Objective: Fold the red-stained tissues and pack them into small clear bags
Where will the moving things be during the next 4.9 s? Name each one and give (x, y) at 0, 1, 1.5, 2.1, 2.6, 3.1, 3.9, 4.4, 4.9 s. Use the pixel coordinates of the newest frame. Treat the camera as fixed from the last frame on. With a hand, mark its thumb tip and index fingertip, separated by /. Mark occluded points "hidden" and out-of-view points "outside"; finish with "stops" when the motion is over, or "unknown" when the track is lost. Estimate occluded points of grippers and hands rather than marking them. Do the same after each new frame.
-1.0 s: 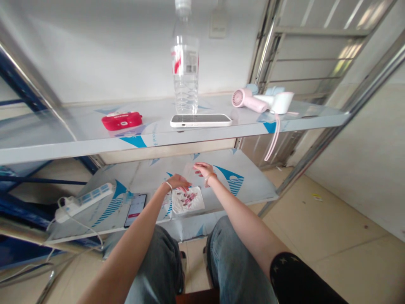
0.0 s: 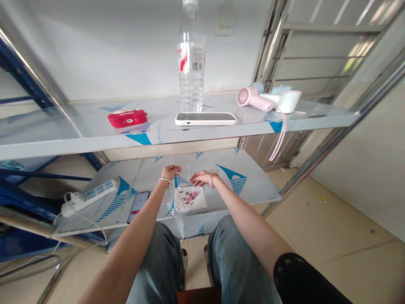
left hand: (182, 166)/(181, 169) (185, 178)/(184, 177) (184, 177)/(182, 177) (185, 178)/(183, 179) (185, 178)/(185, 179) (185, 178)/(186, 179) (187, 180)/(187, 181) (185, 182)/(185, 183) (179, 181)/(179, 182)

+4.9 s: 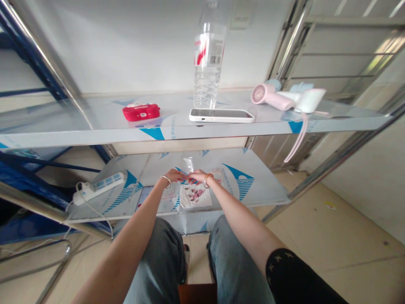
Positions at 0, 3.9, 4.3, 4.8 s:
small clear plastic bag: (189, 167) (200, 178) (196, 174) (195, 175)
left hand: (186, 178)/(186, 179) (198, 178)/(200, 180) (195, 174)/(195, 176) (197, 172)/(196, 174)
right hand: (186, 178)/(187, 181) (202, 177)/(203, 177) (194, 166)/(196, 173) (194, 168)/(194, 173)

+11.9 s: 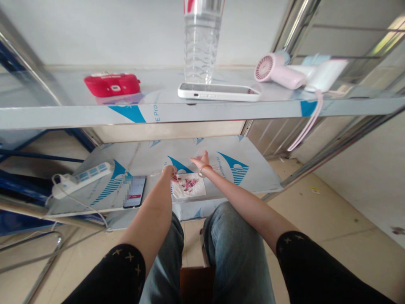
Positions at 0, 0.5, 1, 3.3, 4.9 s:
small clear plastic bag: (197, 165) (197, 165) (195, 167) (193, 167) (188, 169)
right hand: (190, 159)/(204, 147) (190, 160)/(202, 148) (191, 165)/(190, 162) (192, 167)/(192, 167) (188, 169)/(188, 169)

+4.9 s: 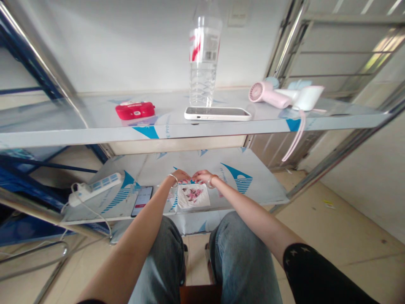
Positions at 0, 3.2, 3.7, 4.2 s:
left hand: (191, 180)/(190, 181) (200, 175)/(198, 173) (194, 178)/(197, 177) (193, 177)/(193, 179)

